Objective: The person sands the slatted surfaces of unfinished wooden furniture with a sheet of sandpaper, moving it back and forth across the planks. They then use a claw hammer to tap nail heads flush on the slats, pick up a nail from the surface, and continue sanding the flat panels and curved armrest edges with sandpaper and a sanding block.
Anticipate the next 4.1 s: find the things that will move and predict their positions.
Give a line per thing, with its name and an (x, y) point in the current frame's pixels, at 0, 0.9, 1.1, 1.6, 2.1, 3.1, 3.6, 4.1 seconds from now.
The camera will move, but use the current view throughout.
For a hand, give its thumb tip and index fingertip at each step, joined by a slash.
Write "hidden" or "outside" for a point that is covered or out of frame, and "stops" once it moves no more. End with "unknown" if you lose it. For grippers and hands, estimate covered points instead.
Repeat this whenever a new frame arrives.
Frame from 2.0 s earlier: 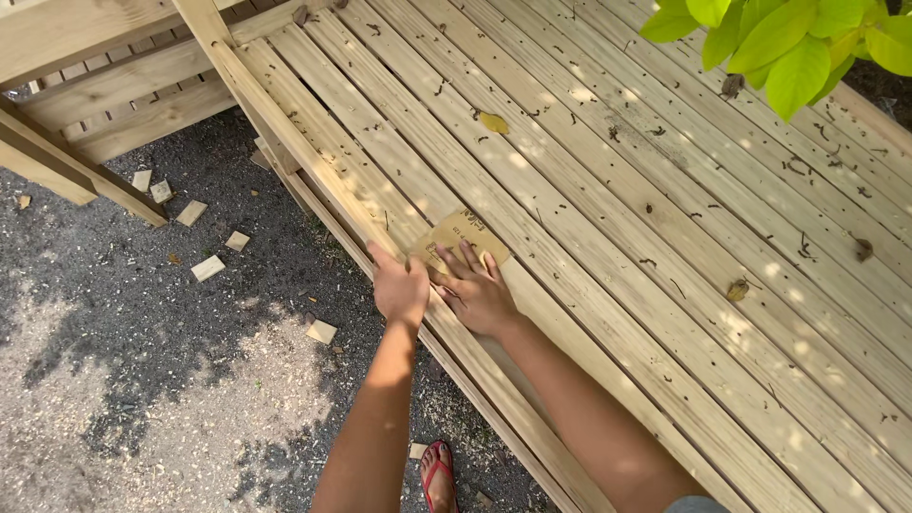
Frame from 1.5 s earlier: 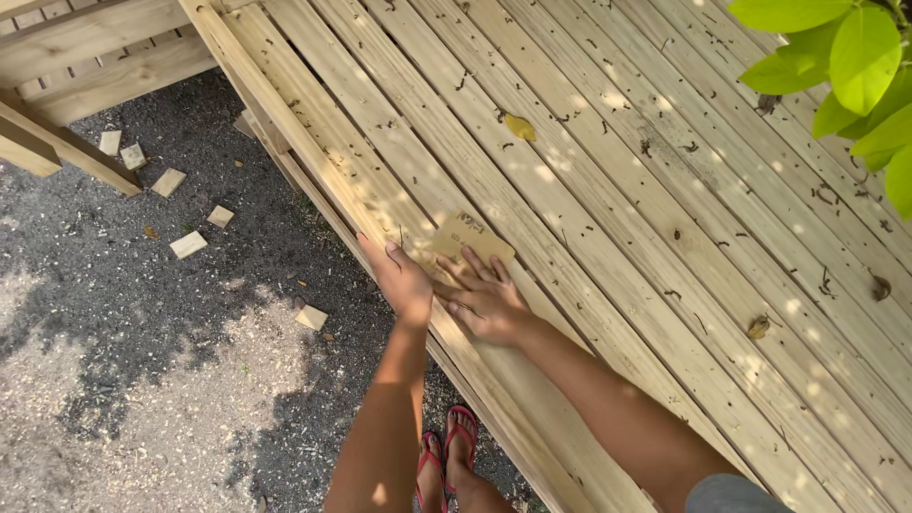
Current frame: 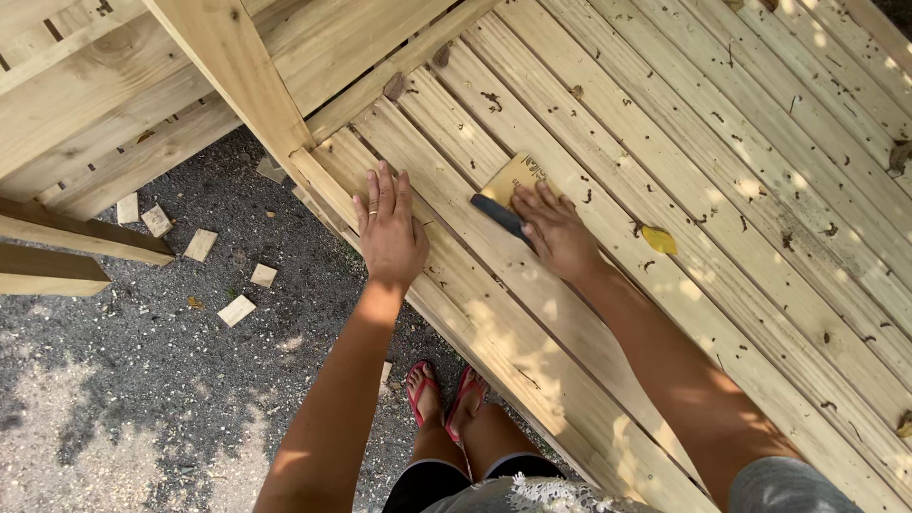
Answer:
tan sandpaper sheet: (516, 195) (456, 176) (496, 196) (753, 347) (706, 441) outside outside outside
left hand: (408, 221)/(400, 174) (388, 226)/(373, 187) (383, 226)/(366, 189) (484, 246)/(485, 194) (645, 405)/(693, 373) outside outside outside
right hand: (522, 222)/(513, 194) (458, 233)/(430, 193) (493, 240)/(482, 205) (718, 378)/(744, 343) (682, 474)/(696, 452) outside outside outside

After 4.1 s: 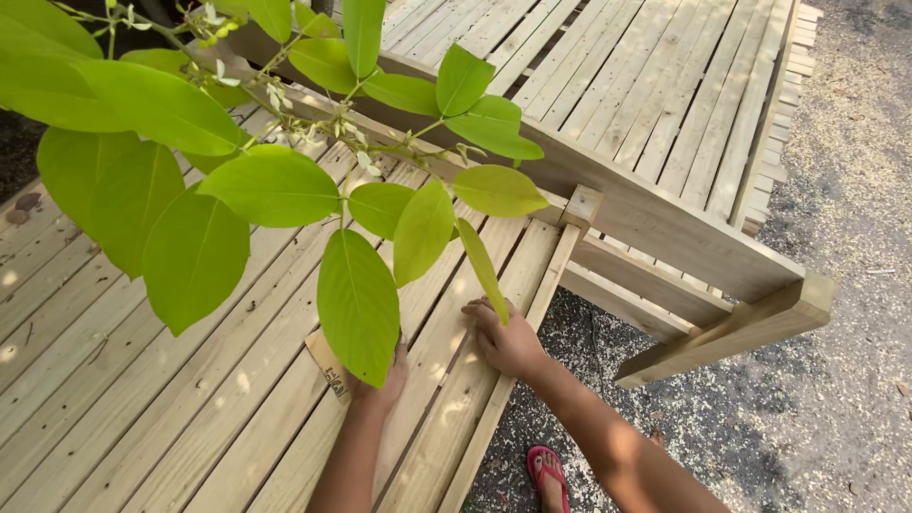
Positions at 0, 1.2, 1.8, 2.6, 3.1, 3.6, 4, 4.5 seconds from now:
tan sandpaper sheet: (339, 359) (405, 234) (378, 258) hidden hidden (427, 262) (210, 484) (321, 392)
left hand: (402, 335)/(384, 311) (441, 232)/(436, 205) (422, 243)/(406, 221) (327, 279)/(297, 268) (281, 325)/(259, 320) (451, 263)/(434, 242) (253, 430)/(210, 428) (356, 379)/(332, 359)
right hand: (479, 328)/(465, 311) (501, 246)/(489, 234) (501, 245)/(488, 233) (501, 237)/(490, 230) (497, 237)/(482, 220) (498, 230)/(482, 211) (492, 227)/(475, 204) (392, 314)/(373, 280)

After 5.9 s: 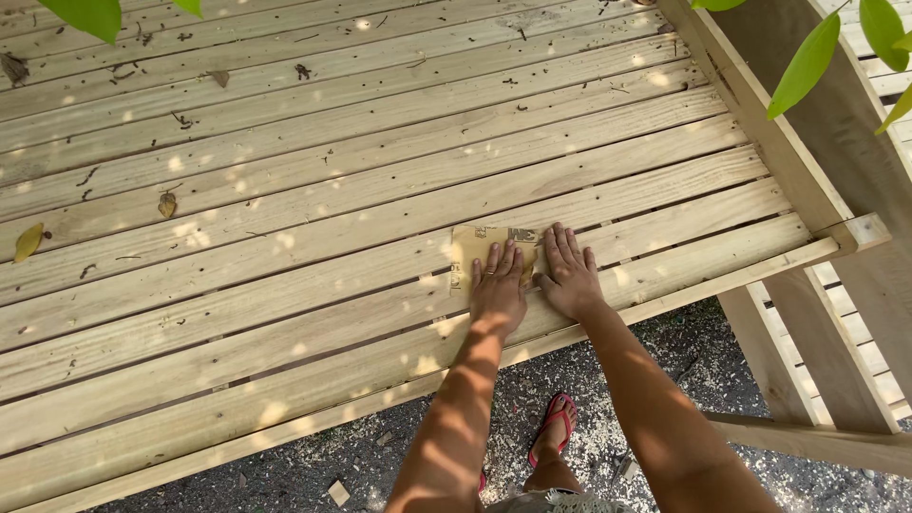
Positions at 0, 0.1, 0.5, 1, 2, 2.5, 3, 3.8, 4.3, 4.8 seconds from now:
tan sandpaper sheet: (490, 256) (487, 257) (217, 295) (255, 285) (522, 213) (507, 252) (563, 227) (456, 261) (496, 242) (495, 247)
left hand: (518, 276)/(513, 245) (513, 279)/(509, 248) (263, 285)/(243, 258) (307, 283)/(280, 247) (414, 259)/(399, 229) (417, 281)/(402, 247) (410, 279)/(398, 246) stops
right hand: (536, 276)/(550, 226) (540, 273)/(551, 224) (521, 283)/(549, 231) (520, 283)/(549, 231) (528, 247)/(516, 200) (501, 284)/(510, 232) (552, 257)/(561, 216) (468, 292)/(453, 252) (495, 275)/(503, 230) (491, 280)/(498, 235)

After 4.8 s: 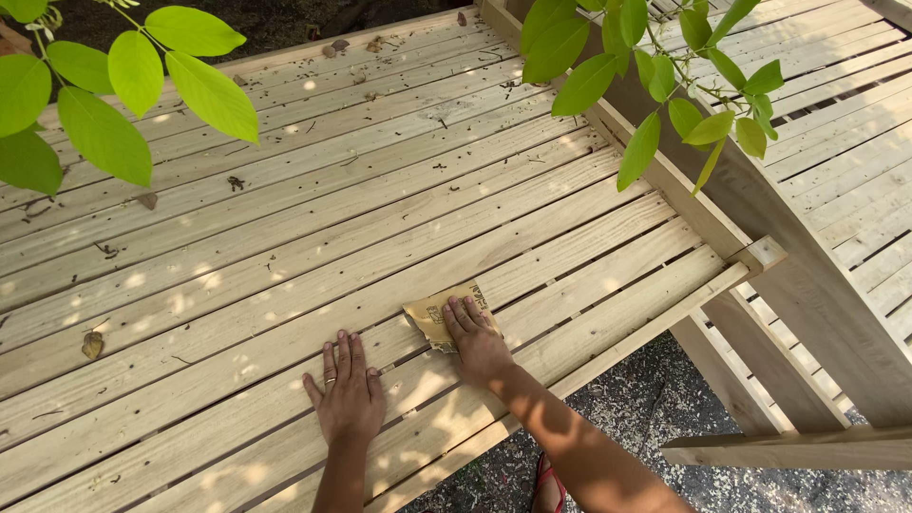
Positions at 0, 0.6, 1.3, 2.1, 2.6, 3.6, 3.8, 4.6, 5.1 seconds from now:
tan sandpaper sheet: (449, 316) (438, 324) (417, 328) (441, 328) (423, 316) (369, 307) (468, 256) (355, 176) (105, 370)
left hand: (371, 370)/(354, 335) (378, 363)/(355, 331) (378, 360)/(355, 329) (376, 364)/(355, 334) (376, 363)/(354, 330) (311, 359)/(284, 330) (313, 359)/(288, 330) (185, 414)/(147, 401) (160, 436)/(103, 420)
right hand: (451, 350)/(450, 304) (446, 356)/(438, 309) (427, 356)/(417, 315) (437, 366)/(421, 325) (414, 357)/(399, 321) (375, 347)/(350, 324) (451, 277)/(445, 248) (359, 212)/(359, 183) (88, 397)/(101, 360)

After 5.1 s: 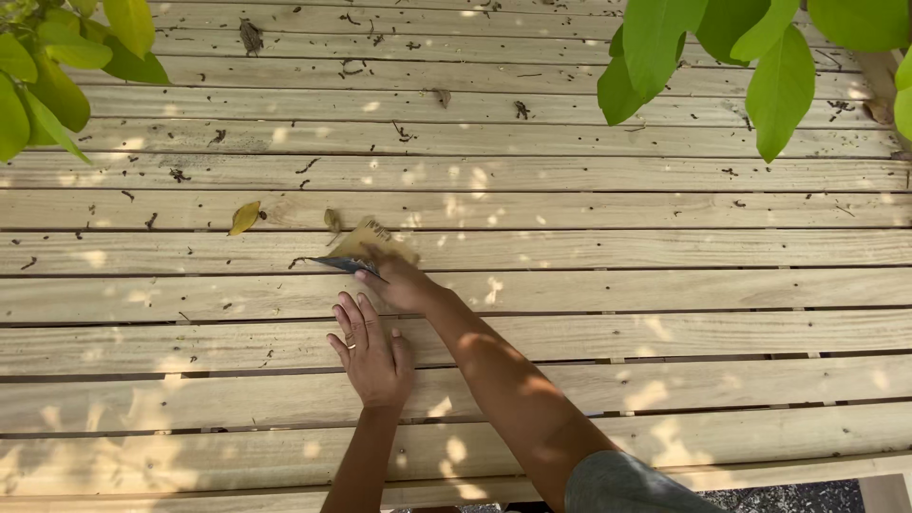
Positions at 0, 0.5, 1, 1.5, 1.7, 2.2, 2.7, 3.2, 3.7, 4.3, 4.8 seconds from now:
tan sandpaper sheet: (365, 249) (593, 206) (335, 325) (428, 300) (502, 284) (485, 294) (469, 257) (537, 308) (453, 327) (574, 298) (721, 298)
left hand: (394, 328)/(360, 295) (340, 279)/(335, 246) (322, 286)/(297, 246) (378, 292)/(360, 259) (372, 297)/(359, 265) (369, 294)/(353, 261) (370, 298)/(340, 259) (383, 303)/(358, 263) (383, 302)/(358, 262) (535, 313)/(533, 264) (539, 295)/(527, 258)
right hand: (353, 269)/(360, 237) (587, 243)/(596, 214) (306, 373)/(294, 346) (402, 337)/(393, 302) (479, 307)/(474, 274) (463, 325)/(453, 294) (446, 286)/(438, 254) (508, 340)/(507, 305) (439, 373)/(422, 336) (553, 320)/(554, 290) (668, 298)/(690, 270)

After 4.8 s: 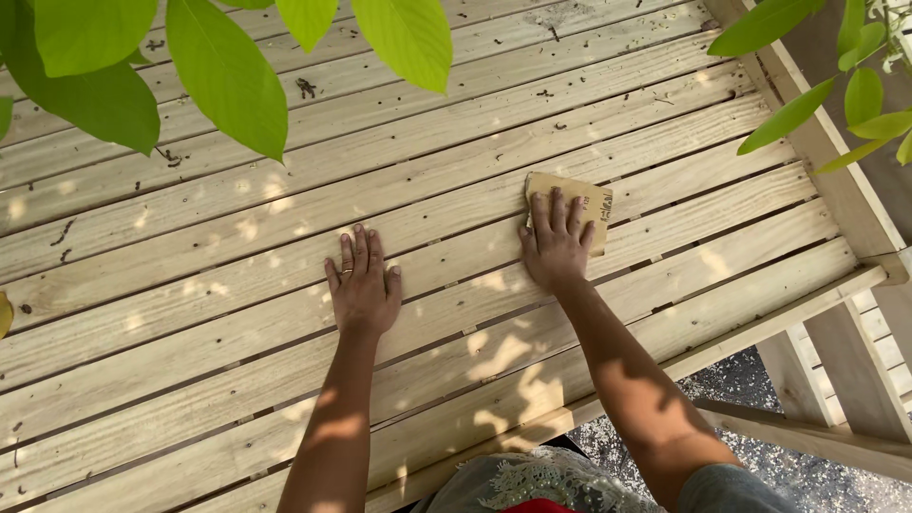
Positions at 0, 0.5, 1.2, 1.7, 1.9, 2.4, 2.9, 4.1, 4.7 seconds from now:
tan sandpaper sheet: (569, 214) (497, 196) (293, 286) (159, 316) (184, 301) (141, 331) (106, 307) (2, 383) (302, 252)
left hand: (394, 268)/(372, 232) (310, 289)/(277, 261) (217, 351)/(181, 323) (7, 459)/outside (197, 471)/(197, 417) (80, 398)/(36, 367) outside outside (134, 333)/(94, 303)
right hand: (521, 229)/(537, 194) (458, 220)/(449, 191) (272, 342)/(248, 314) (136, 361)/(116, 330) (155, 344)/(141, 310) (135, 390)/(111, 363) (64, 352)/(61, 310) (21, 441)/outside (276, 292)/(266, 260)

